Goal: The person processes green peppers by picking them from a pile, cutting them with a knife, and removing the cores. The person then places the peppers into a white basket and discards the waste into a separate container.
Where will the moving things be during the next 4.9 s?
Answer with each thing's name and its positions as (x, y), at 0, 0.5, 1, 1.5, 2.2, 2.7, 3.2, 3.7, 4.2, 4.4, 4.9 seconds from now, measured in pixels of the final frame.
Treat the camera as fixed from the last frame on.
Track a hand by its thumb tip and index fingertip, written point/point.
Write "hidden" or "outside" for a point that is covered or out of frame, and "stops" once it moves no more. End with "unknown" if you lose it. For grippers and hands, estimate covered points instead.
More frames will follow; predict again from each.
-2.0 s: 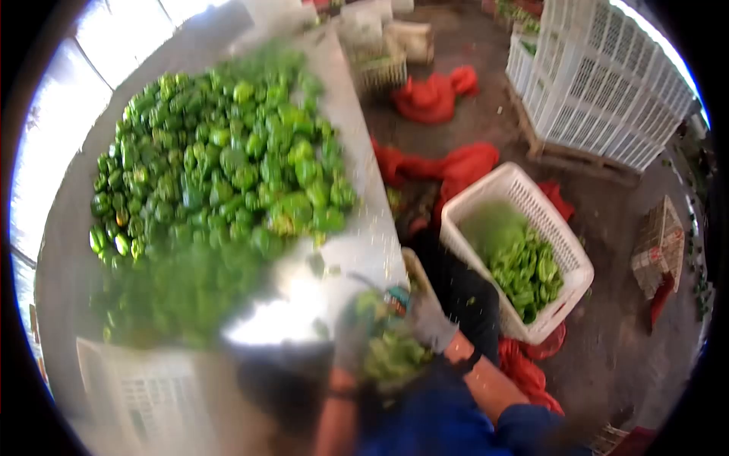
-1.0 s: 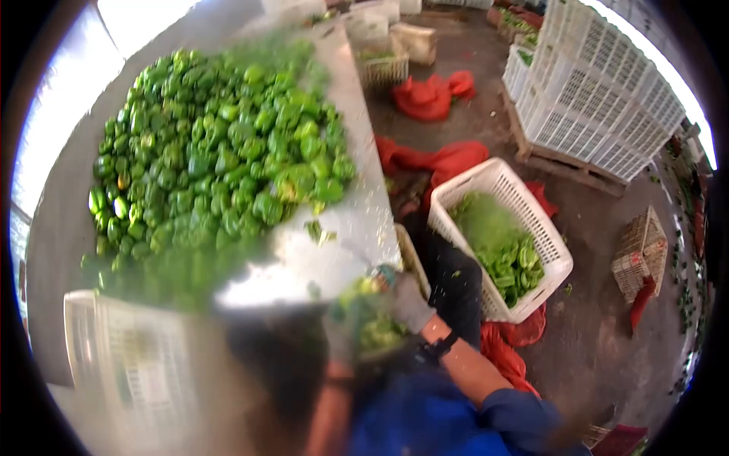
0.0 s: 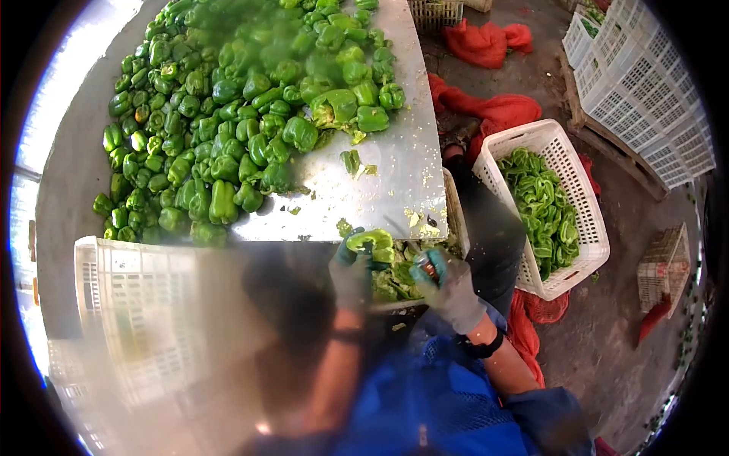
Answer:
curved knife with wooden handle: (412, 249) (392, 245) (433, 257) (401, 225) (394, 179) (403, 197) (412, 209) (439, 239) (409, 281) (455, 279) (564, 215)
cut green pepper: (371, 244) (388, 247) (364, 245) (374, 247) (379, 201) (382, 225) (384, 242) (389, 248) (414, 254) (432, 254) hidden
left hand: (368, 241)/(365, 227) (378, 251)/(375, 231) (363, 249)/(352, 228) (380, 249)/(363, 230) (350, 238)/(328, 216) (372, 235)/(373, 214) (392, 248)/(384, 228) (389, 251)/(399, 244) (411, 264)/(419, 255) (420, 267)/(429, 251) (339, 171)/(327, 140)
right hand: (414, 267)/(424, 257) (404, 272)/(413, 247) (433, 268)/(441, 258) (383, 263)/(391, 250) (395, 209)/(395, 199) (397, 228)/(396, 219) (404, 241)/(403, 243) (441, 262)/(449, 256) (433, 297)/(433, 277) (449, 287)/(453, 272) (554, 231)/(559, 232)

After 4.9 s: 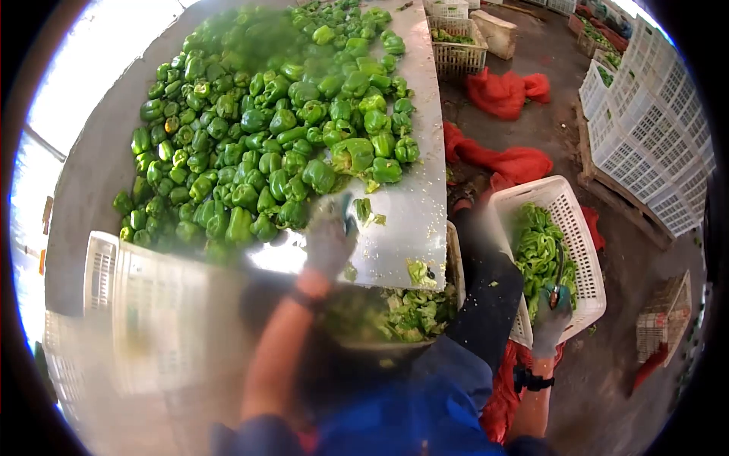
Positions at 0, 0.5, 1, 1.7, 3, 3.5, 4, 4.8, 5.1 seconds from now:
curved knife with wooden handle: (558, 274) (493, 258) (413, 231) (388, 238) (389, 219) (410, 242) (430, 245) (393, 240) (386, 241)
large green pepper: (352, 155) (344, 144) (354, 214) (368, 262) (352, 258) (335, 260) (356, 249) (347, 229) (347, 227)
left hand: (350, 218)/(342, 189) (348, 149)/(348, 136) (345, 224)/(335, 205) (370, 280)/(334, 254) (343, 262)/(336, 246) (317, 267)/(328, 252) (359, 275)/(353, 239) (331, 247)/(314, 228) (335, 233)/(320, 215)
right hand: (547, 288)/(551, 290) (482, 273)/(486, 270) (406, 249)/(409, 245) (375, 269)/(386, 260) (374, 237)/(378, 243) (404, 261)/(409, 261) (424, 269)/(430, 269) (387, 257)/(401, 250) (382, 257)/(393, 249)

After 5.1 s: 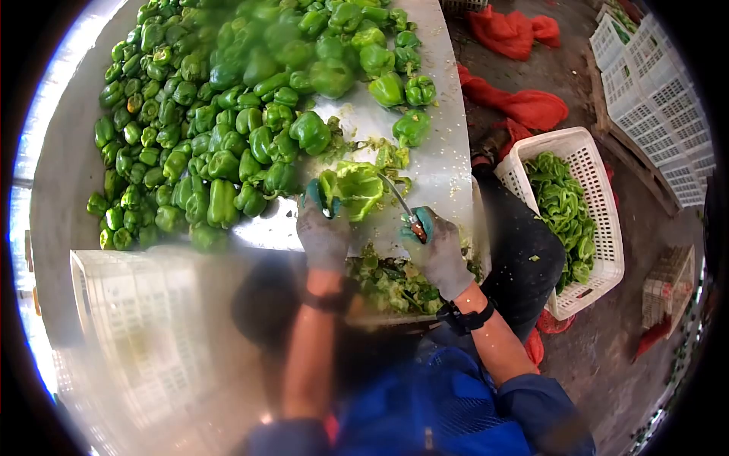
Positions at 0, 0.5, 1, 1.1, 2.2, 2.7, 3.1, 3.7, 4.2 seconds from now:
curved knife with wooden handle: (404, 207) (392, 231) hidden hidden (401, 235) (427, 222) (575, 213) (487, 215) (448, 220)
large green pepper: (352, 190) (355, 203) (356, 199) (355, 204) (360, 236) (390, 240) (523, 218) (585, 231) (585, 231)
green pepper half: hidden hidden hidden hidden (382, 184) (382, 184) (382, 184) (406, 211) (408, 253)
left hand: (337, 198)/(316, 179) (343, 210)/(334, 208) (346, 214)/(329, 213) (348, 216)/(330, 215) (342, 235)/(337, 223) (364, 246)/(361, 234) (362, 208)/(347, 186) (383, 213)/(354, 179) (398, 262)/(397, 252)
right hand: (401, 228)/(413, 217) (399, 242)/(402, 225) (384, 223)/(385, 210) (381, 222)/(385, 210) (388, 260)/(407, 248) (420, 251)/(432, 247) (556, 229)/(563, 223) (468, 231)/(484, 210) (437, 252)/(441, 248)

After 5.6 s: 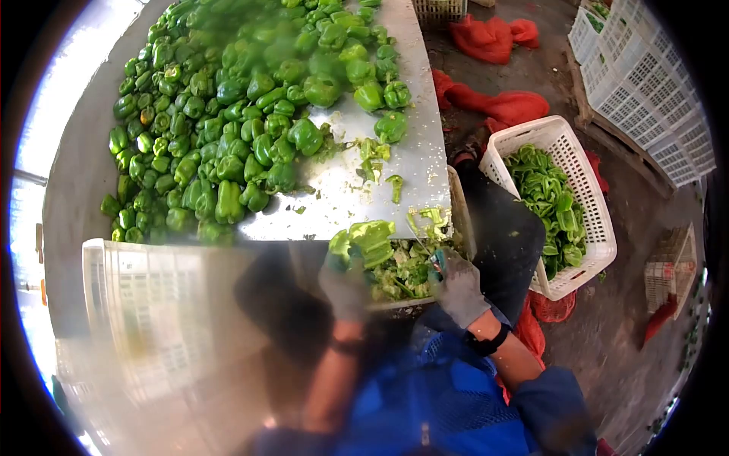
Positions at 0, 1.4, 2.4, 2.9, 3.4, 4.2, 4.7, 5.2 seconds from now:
curved knife with wooden handle: (424, 243) (452, 160) (513, 142) (394, 111) (403, 176) (390, 205) (394, 218) (394, 218)
green pepper half: (364, 243) (415, 190) (505, 198) (536, 201) stops
small green pepper: (391, 127) (391, 127) (391, 127) (395, 127) (387, 206) (379, 206) (382, 209) (367, 219)
green pepper scraps: (372, 158) (372, 158) (391, 169) hidden hidden hidden hidden hidden
left hand: (358, 248)/(352, 236) (361, 243)/(360, 229) (415, 188)/(398, 157) (381, 263)/(384, 240) (393, 206)/(392, 188) (384, 220)/(363, 195) (379, 237)/(355, 204) (367, 219)/(364, 211)
right hand: (433, 270)/(443, 245) (439, 189)/(437, 187) (499, 152)/(513, 146) (391, 135)/(399, 107) (399, 204)/(399, 197) (397, 231)/(398, 213) (399, 243)/(398, 230) (386, 245)/(384, 235)

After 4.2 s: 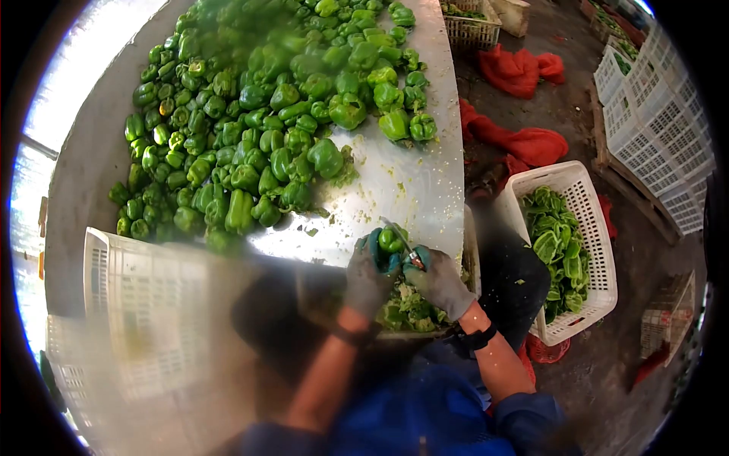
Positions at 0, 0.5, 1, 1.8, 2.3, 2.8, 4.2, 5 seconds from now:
small green pepper: (392, 239) (393, 244) (377, 254) (374, 259) (397, 244) (396, 244) hidden hidden
left hand: (396, 255)/(378, 228) (388, 272)/(369, 236) (380, 255)/(377, 246) (359, 265)/(370, 255) (366, 273)/(376, 260) (383, 275)/(392, 280) (358, 246)/(349, 229) (533, 210)/(531, 169)
right hand: (408, 269)/(411, 251) (407, 281)/(408, 267) (394, 280)/(394, 270) (384, 261)/(393, 238) (385, 281)/(375, 252) (392, 270)/(393, 245) (417, 239)/(427, 215) (477, 275)/(486, 250)

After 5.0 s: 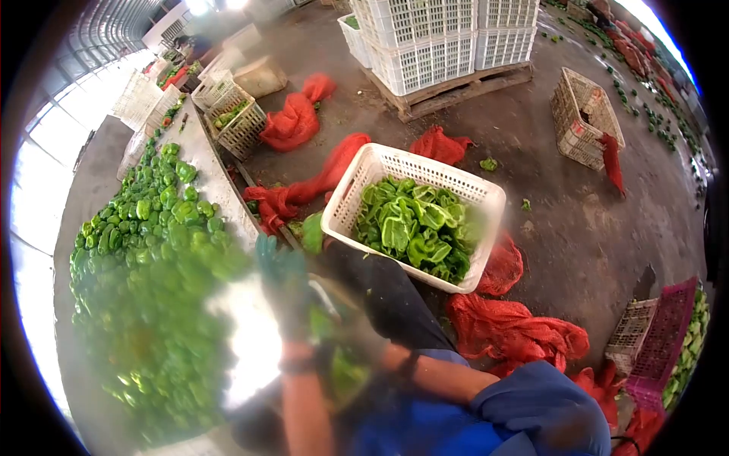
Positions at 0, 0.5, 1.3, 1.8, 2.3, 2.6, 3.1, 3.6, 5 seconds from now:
curved knife with wooden handle: hidden hidden (323, 358) (321, 349) (313, 344) (313, 338) (306, 337) (309, 343) (296, 389)
small green pepper: hidden (320, 350) (311, 362) (318, 361) (314, 367) (315, 368) (309, 372) (309, 374) (296, 373)
left hand: (289, 263)/(266, 240) (301, 342)/(313, 330) (308, 361)/(313, 350) (313, 358)/(311, 351) (311, 368)/(306, 357) (313, 370)/(307, 358) (300, 376)/(301, 362) (305, 374)/(301, 362) (300, 382)/(292, 371)
right hand: (318, 325)/(317, 301) (330, 352)/(318, 330) (320, 363)/(314, 352) (321, 356)/(321, 350) (317, 358)/(320, 353) (318, 358)/(321, 354) (311, 362)/(316, 360) (313, 363)/(312, 356) (312, 386)/(301, 378)

